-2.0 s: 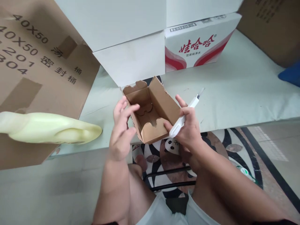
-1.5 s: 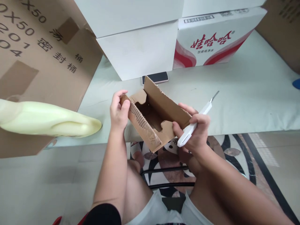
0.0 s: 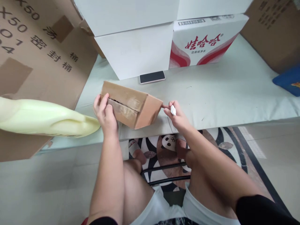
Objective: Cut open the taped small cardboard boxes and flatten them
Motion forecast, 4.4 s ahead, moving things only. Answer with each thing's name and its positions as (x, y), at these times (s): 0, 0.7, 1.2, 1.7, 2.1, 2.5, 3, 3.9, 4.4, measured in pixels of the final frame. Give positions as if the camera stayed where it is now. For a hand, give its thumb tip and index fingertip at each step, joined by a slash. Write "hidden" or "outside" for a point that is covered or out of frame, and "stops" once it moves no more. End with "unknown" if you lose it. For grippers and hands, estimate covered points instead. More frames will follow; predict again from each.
small brown cardboard box: (132, 105) (152, 94) (159, 97) (148, 99) (156, 98) (156, 98) (156, 98) (155, 97) hidden
white utility knife: (173, 110) (179, 98) (185, 99) (206, 95) (194, 97) (195, 100) (202, 106) (216, 106) (236, 104)
left hand: (107, 103)/(107, 94) (130, 102)/(148, 104) (141, 104)/(131, 99) (147, 116)/(151, 108) (167, 132)/(162, 110) (166, 123)/(159, 108) (166, 123)/(157, 104) (160, 124)/(149, 102) unknown
right hand: (163, 108)/(170, 108) (160, 111)/(169, 100) (169, 104)/(177, 97) (192, 83)/(188, 88) (174, 81)/(169, 89) (171, 95)/(166, 94) (170, 102)/(171, 103) (174, 111)/(179, 114) (216, 76)/(218, 78)

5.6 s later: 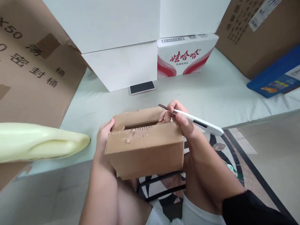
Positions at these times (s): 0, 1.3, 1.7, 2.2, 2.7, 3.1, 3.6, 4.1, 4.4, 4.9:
small brown cardboard box: (145, 144) (147, 142) (150, 143) (145, 141) (137, 117) (144, 116) (137, 119) (132, 130) (141, 125) (247, 91)
white utility knife: (195, 121) (191, 114) (190, 112) (194, 110) (169, 118) (183, 113) (168, 151) (181, 114) (197, 115) (294, 115)
right hand: (175, 116)/(169, 115) (168, 112)/(174, 106) (171, 112)/(176, 106) (181, 101)/(187, 104) (156, 116)/(169, 108) (177, 102)/(184, 103) (149, 140)/(154, 137) (166, 113)/(172, 112) (175, 115)/(176, 116) (255, 102)/(263, 109)

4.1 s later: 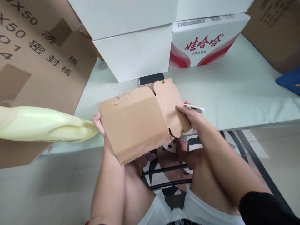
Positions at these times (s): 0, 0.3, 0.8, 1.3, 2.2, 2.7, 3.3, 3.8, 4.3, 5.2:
small brown cardboard box: (143, 120) (152, 115) (277, 85) (265, 72) (247, 54) stops
small brown cardboard box: hidden hidden hidden hidden (51, 56) (61, 57) (48, 145) (105, 112) (136, 105) (141, 91)
white utility knife: (193, 108) (213, 110) outside (236, 107) (132, 97) (65, 56) (158, 140) (197, 154) (198, 128) (182, 118)
left hand: (100, 110)/(112, 106) (126, 110)/(123, 105) (130, 108)/(129, 108) (138, 102)/(135, 104) (120, 110)/(125, 113) (114, 109)/(114, 111) (68, 124)/(62, 120) (102, 109)/(98, 105) (112, 103)/(116, 101) (108, 102)/(111, 98)
right hand: (176, 106)/(182, 106) (186, 109)/(187, 109) (288, 99)/(298, 108) unknown

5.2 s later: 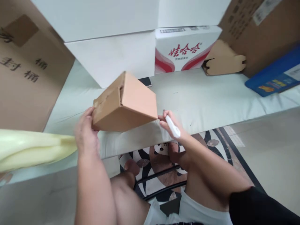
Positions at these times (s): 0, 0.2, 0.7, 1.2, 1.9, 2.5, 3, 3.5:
small brown cardboard box: (126, 104) (138, 103) (160, 114) (164, 128) stops
white utility knife: (172, 126) (174, 136) (178, 128) (194, 121) (218, 110) (210, 115) (205, 113) (215, 111)
left hand: (89, 114)/(93, 109) (114, 114)/(119, 118) (133, 119)/(126, 108) (176, 141)/(175, 123) (172, 141)/(174, 124) stops
right hand: (159, 121)/(164, 119) (155, 130)/(163, 121) (161, 119)/(171, 115) unknown

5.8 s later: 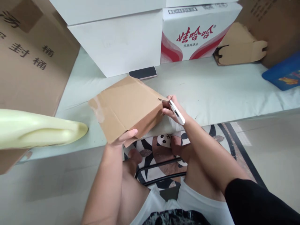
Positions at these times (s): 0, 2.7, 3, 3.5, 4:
small brown cardboard box: (129, 109) (138, 114) (138, 113) (151, 134) (153, 128)
white utility knife: (176, 111) (184, 113) (184, 113) (193, 115) (201, 104)
left hand: (135, 129)/(136, 109) (104, 103)/(118, 105) (108, 102)/(119, 106) unknown
right hand: (160, 111)/(168, 103) (170, 102)/(180, 100) (169, 104)/(179, 100) (170, 106)/(176, 101) (179, 93)/(180, 99)

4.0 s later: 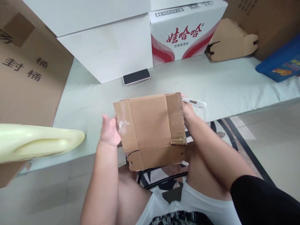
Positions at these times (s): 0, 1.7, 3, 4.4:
small brown cardboard box: (151, 130) (226, 43) stops
white utility knife: (194, 103) (270, 40) (92, 117) (111, 113)
left hand: (121, 114)/(129, 116) (126, 111)/(127, 112) (88, 123)/(91, 122) (117, 121)/(116, 118)
right hand: (171, 94)/(174, 99) (224, 63)/(227, 63) (107, 120)/(95, 113) (134, 120)/(131, 115)

